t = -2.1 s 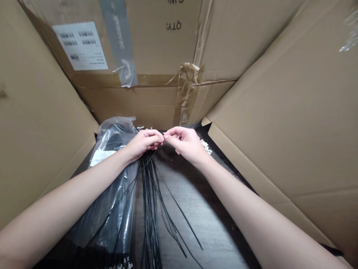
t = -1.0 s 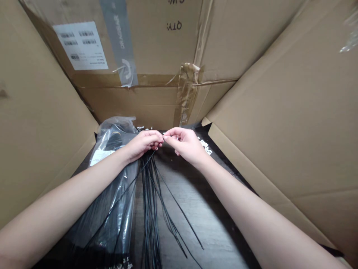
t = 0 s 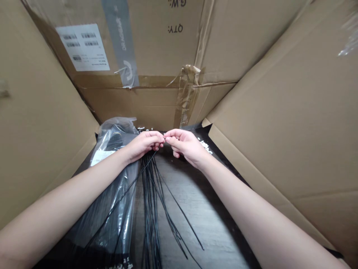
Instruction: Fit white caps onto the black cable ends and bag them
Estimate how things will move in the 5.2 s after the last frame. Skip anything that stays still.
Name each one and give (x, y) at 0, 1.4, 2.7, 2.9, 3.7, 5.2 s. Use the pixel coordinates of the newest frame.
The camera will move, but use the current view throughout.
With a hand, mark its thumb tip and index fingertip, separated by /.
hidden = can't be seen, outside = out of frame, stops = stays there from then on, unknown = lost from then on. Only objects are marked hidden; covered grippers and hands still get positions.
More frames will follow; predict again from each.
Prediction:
thin black cable: (126, 191) (125, 191) (118, 193) stops

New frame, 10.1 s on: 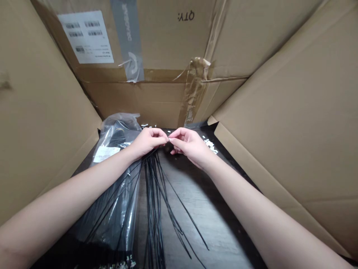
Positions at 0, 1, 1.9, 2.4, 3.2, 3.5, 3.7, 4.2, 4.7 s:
right hand: (165, 140)/(171, 138) (166, 139)/(170, 139) (167, 139)/(170, 139) (169, 140)/(169, 141) (165, 135)/(168, 137) (165, 136)/(169, 138) (165, 135)/(170, 138) (168, 138)/(168, 141) (179, 130)/(180, 133)

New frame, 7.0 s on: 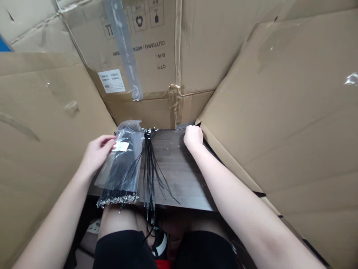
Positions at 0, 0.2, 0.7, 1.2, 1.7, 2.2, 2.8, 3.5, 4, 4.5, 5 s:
thin black cable: hidden hidden hidden hidden hidden hidden hidden hidden (99, 212) (104, 212) (122, 190)
left hand: (117, 142)/(118, 140) (91, 169)/(91, 170) (103, 197)/(100, 195) (100, 199)/(96, 195) (103, 199)/(97, 191) (99, 201)/(96, 195) (99, 200)/(101, 198) (78, 217)/(81, 218) (95, 221)/(95, 223) (100, 226)/(99, 222) unknown
right hand: (191, 133)/(187, 132) (189, 134)/(184, 133) (182, 133)/(177, 132) (181, 132)/(177, 131) (181, 132)/(176, 130) (180, 132)/(175, 130) (179, 133)/(174, 131) (178, 132)/(173, 132) (159, 139)/(155, 141) (160, 139)/(158, 141) (161, 137)/(158, 138)

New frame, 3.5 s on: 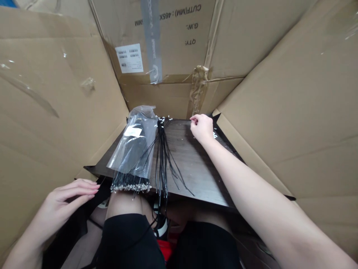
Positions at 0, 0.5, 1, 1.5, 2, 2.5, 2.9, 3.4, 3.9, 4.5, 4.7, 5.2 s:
thin black cable: hidden (113, 191) (118, 192) (135, 173) (148, 158) (159, 146) (162, 150) (151, 148) (149, 149) stops
left hand: (94, 193)/(96, 194) (109, 199)/(109, 200) (115, 204)/(113, 200) unknown
right hand: (195, 122)/(189, 121) (175, 127)/(170, 128) (176, 127)/(172, 129) (177, 125)/(173, 126) (177, 124)/(173, 124) (176, 118)/(177, 120) (176, 117)/(177, 119) (176, 118)/(176, 119) (177, 118)/(178, 119) (177, 118)/(179, 118) (175, 120)/(178, 119) (175, 120)/(176, 119)

